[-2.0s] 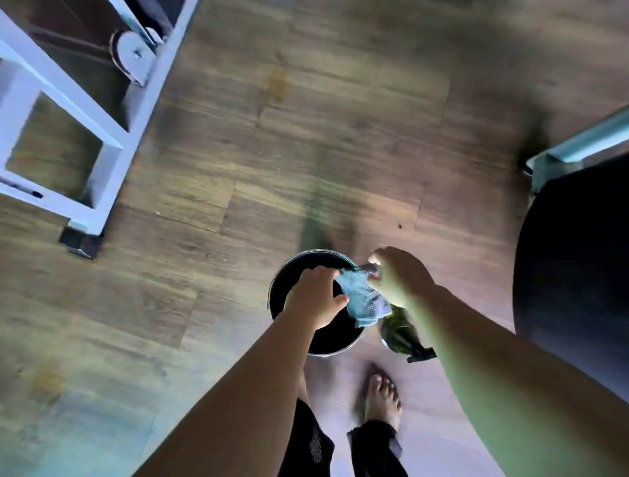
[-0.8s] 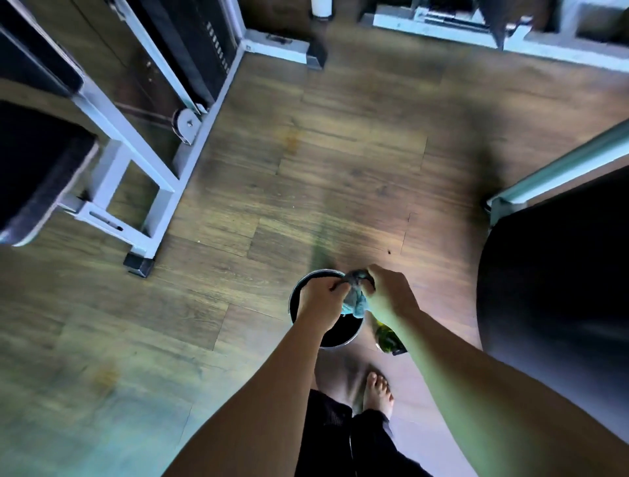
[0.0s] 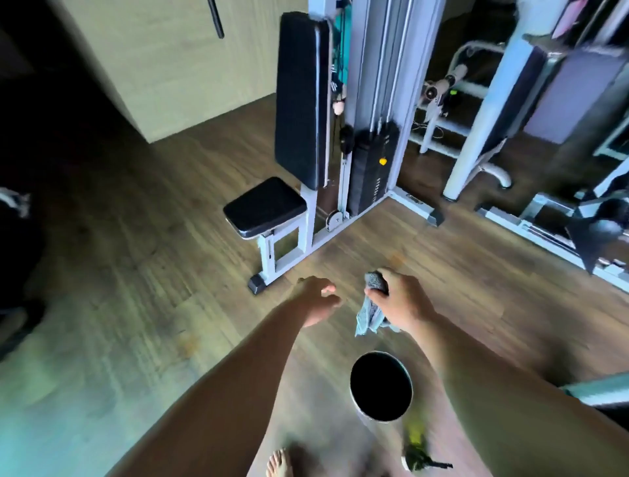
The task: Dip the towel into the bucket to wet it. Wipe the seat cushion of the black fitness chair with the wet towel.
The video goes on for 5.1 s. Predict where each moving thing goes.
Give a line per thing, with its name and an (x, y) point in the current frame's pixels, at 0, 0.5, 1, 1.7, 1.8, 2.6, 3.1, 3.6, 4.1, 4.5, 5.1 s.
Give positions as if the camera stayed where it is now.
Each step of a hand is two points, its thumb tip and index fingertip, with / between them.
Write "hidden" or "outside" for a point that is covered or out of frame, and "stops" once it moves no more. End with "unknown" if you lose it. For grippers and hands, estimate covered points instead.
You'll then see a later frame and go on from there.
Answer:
small grey-blue towel: (372, 306) (195, 276) (160, 209) (207, 170) (214, 172) (261, 210) (258, 208) (272, 204) (282, 201) (290, 202) (283, 201)
left hand: (342, 300)/(337, 292) (154, 279)/(155, 266) (126, 213)/(129, 204) (189, 165)/(198, 162) (199, 168)/(210, 168) (262, 201)/(261, 199) (258, 197)/(269, 189) (258, 197)/(269, 189) (258, 196)/(269, 189) (258, 197)/(269, 189) (255, 191)/(265, 183)
right hand: (368, 289)/(371, 280) (185, 259)/(193, 258) (156, 197)/(164, 198) (207, 156)/(219, 161) (216, 158)/(226, 165) (254, 216)/(257, 222) (252, 201)/(269, 197) (267, 198)/(284, 195) (274, 196)/(289, 193) (286, 195)/(300, 192) (279, 194)/(293, 190)

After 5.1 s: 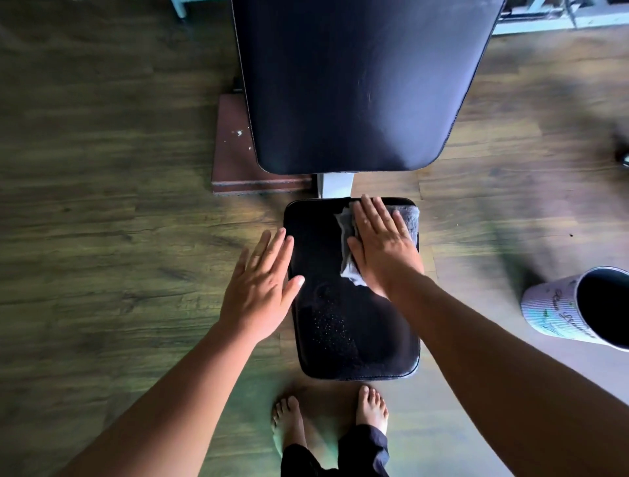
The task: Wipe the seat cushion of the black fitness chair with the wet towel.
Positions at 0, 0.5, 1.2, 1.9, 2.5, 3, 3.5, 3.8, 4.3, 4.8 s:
small grey-blue towel: (378, 241) (360, 241) (327, 220) (326, 274) (334, 320) (335, 323) (337, 333) (370, 281) (389, 282) (392, 269)
left hand: (298, 277)/(286, 240) (293, 282)/(282, 244) (285, 290)/(279, 255) (287, 307)/(281, 271) (288, 324)/(283, 285) (289, 328)/(283, 288) (290, 331)/(286, 290) (291, 329)/(287, 289) (292, 326)/(288, 284) (293, 326)/(289, 283)
right hand: (355, 238)/(363, 204) (337, 238)/(343, 204) (301, 222)/(308, 189) (297, 275)/(305, 234) (303, 324)/(315, 278) (304, 330)/(316, 283) (308, 336)/(319, 291) (340, 280)/(354, 241) (364, 275)/(381, 240) (367, 258)/(380, 223)

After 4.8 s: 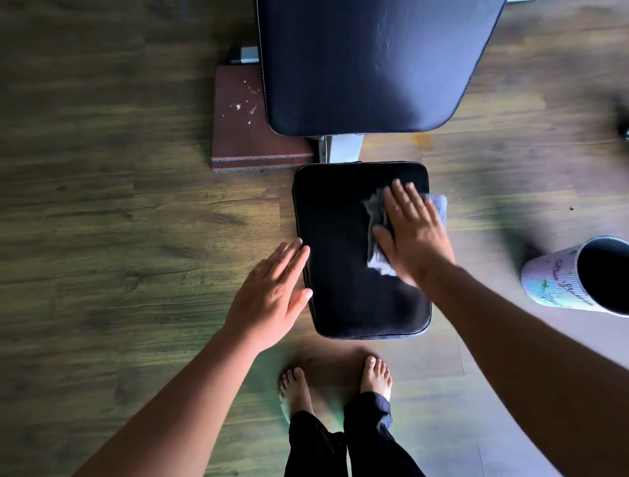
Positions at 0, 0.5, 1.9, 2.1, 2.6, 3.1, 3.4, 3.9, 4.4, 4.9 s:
small grey-blue towel: (404, 231) (378, 242) (341, 233) (342, 195) (370, 277) (386, 301) (345, 192) (354, 277) (399, 252) outside
left hand: (307, 287)/(301, 246) (307, 286)/(298, 244) (307, 287)/(298, 246) (305, 291)/(298, 248) (305, 291)/(298, 248) (305, 290)/(297, 248) (305, 290)/(298, 247) (307, 291)/(297, 248) (329, 250)/(327, 198) outside
right hand: (380, 220)/(392, 186) (354, 244)/(357, 205) (312, 239)/(315, 199) (313, 193)/(318, 159) (347, 266)/(350, 226) (356, 305)/(366, 259) (318, 192)/(327, 159) (328, 277)/(330, 244) (405, 209)/(402, 178) outside

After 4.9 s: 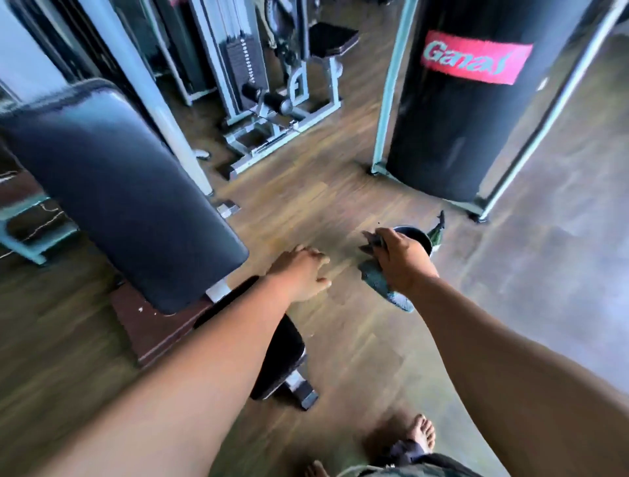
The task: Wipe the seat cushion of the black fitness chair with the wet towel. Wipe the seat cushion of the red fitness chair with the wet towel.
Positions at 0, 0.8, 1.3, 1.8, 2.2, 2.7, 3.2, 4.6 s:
small grey-blue towel: (383, 275) outside outside outside outside outside (578, 35) (506, 76)
left hand: (331, 278)/(328, 257) outside outside outside outside outside/(616, 29) (556, 51)/(544, 52) (519, 85)/(502, 83)
right hand: (377, 247)/(378, 237) outside outside outside outside outside (569, 28)/(566, 32) (503, 76)/(493, 77)

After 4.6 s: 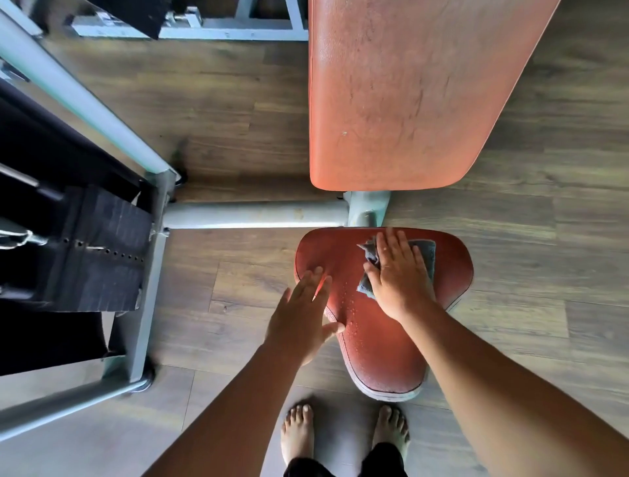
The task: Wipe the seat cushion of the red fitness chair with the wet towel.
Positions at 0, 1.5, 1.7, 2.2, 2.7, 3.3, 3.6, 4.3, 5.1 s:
small grey-blue towel: (395, 267) (436, 246) (429, 284) (383, 264) (367, 244) (326, 246) (325, 253) (336, 269) (377, 316)
left hand: (342, 320)/(328, 271) (342, 321)/(327, 273) (342, 321)/(327, 272) (325, 306)/(306, 261) (319, 302)/(293, 256) (319, 303)/(285, 261) (322, 306)/(285, 266) (336, 333)/(303, 294) (346, 360)/(328, 318)
right hand: (370, 260)/(384, 233) (412, 241)/(425, 221) (397, 287)/(414, 260) (356, 262)/(367, 232) (341, 243)/(350, 218) (301, 257)/(301, 229) (309, 266)/(299, 240) (319, 287)/(314, 254) (353, 321)/(349, 284)

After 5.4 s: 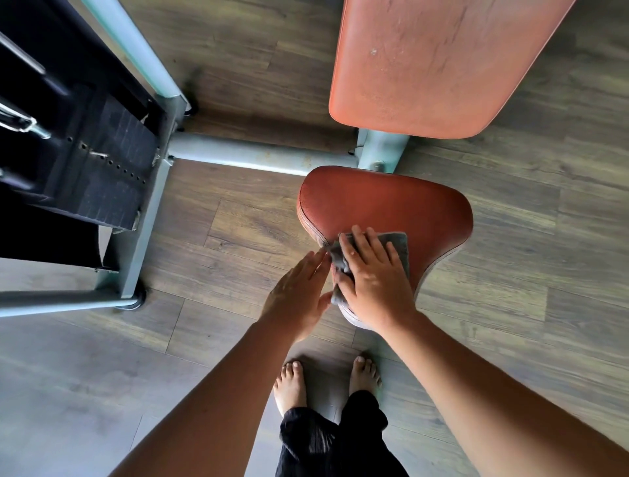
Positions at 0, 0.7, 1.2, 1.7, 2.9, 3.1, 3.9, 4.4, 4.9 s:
small grey-blue towel: (367, 267) (395, 250) (417, 230) (438, 211) (342, 221) (380, 209) (402, 246) (419, 222) (587, 316)
left hand: (334, 289)/(327, 249) (334, 279)/(327, 242) (333, 274)/(327, 239) (334, 270)/(319, 231) (333, 278)/(322, 238) (336, 282)/(324, 240) (340, 286)/(329, 248) (338, 278)/(329, 241) (485, 289)/(491, 201)
right hand: (340, 270)/(347, 237) (370, 243)/(382, 215) (389, 226)/(403, 200) (409, 201)/(426, 182) (323, 237)/(320, 205) (357, 217)/(363, 187) (369, 243)/(392, 214) (405, 215)/(409, 205) outside

